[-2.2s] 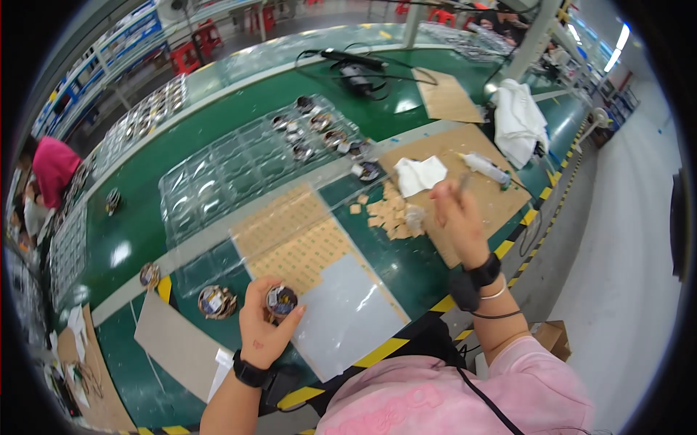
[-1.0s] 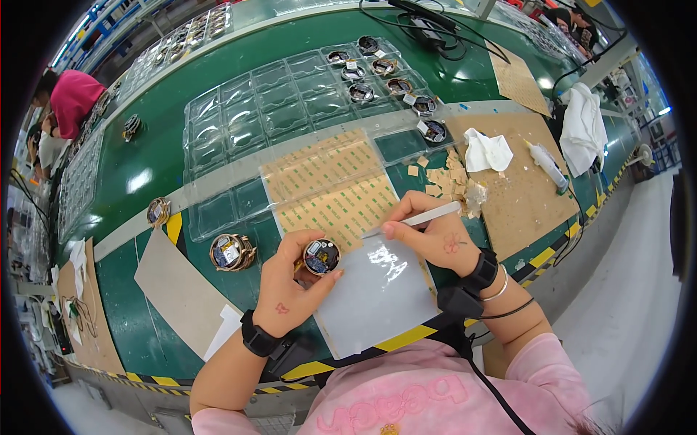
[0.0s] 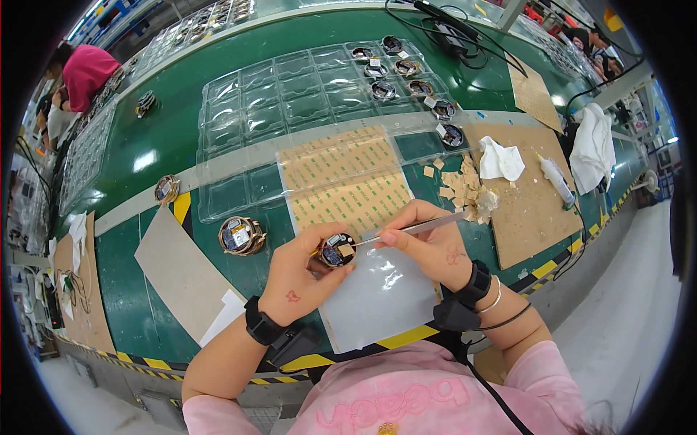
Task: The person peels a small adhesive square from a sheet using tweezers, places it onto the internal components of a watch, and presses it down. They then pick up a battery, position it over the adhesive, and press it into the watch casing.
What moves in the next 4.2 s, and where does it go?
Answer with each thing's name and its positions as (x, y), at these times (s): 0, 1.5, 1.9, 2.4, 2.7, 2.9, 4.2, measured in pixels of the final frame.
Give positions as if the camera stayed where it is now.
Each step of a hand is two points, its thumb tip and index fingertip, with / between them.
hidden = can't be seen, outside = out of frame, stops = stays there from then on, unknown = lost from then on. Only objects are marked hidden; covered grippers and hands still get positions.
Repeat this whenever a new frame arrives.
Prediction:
metal tweezers: (409, 231) (406, 243) (404, 252) (407, 246) (402, 261) (406, 260) (402, 249)
right hand: (383, 237)/(389, 232) (378, 251)/(380, 242) (378, 257)/(381, 249) (378, 256)/(382, 246) (377, 264)/(382, 256) (379, 261)/(387, 252) (377, 261)/(381, 251)

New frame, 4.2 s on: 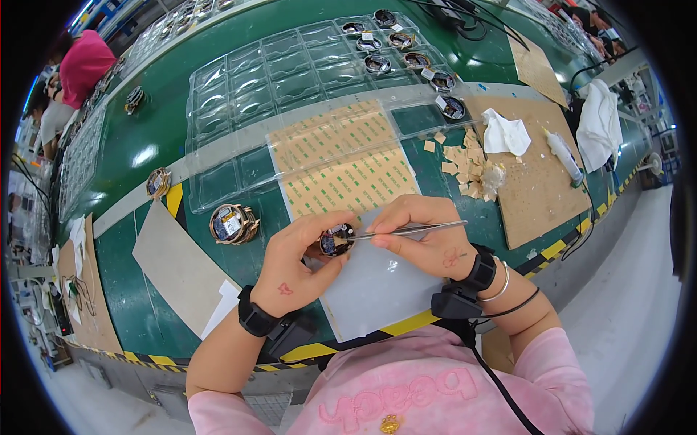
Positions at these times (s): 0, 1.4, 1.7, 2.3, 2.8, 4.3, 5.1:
round open watch casing: (335, 239) (328, 222) (333, 225) (342, 230) (335, 225) stops
metal tweezers: (405, 231) (334, 264) (334, 272) hidden hidden (390, 232) (387, 248)
small silver battery: hidden hidden hidden hidden (336, 225) (350, 237) (348, 239)
left hand: (338, 258)/(350, 215) (338, 260)/(333, 195) (339, 265)/(343, 204) (348, 257)/(343, 209) (338, 253)/(337, 201) (332, 243)/(333, 201) (332, 242)/(334, 201)
right hand: (378, 244)/(383, 233) (338, 247)/(320, 234) (339, 248)/(321, 240) (355, 237)/(341, 232) (350, 236)/(346, 224) (357, 241)/(363, 222) (360, 251)/(361, 239)

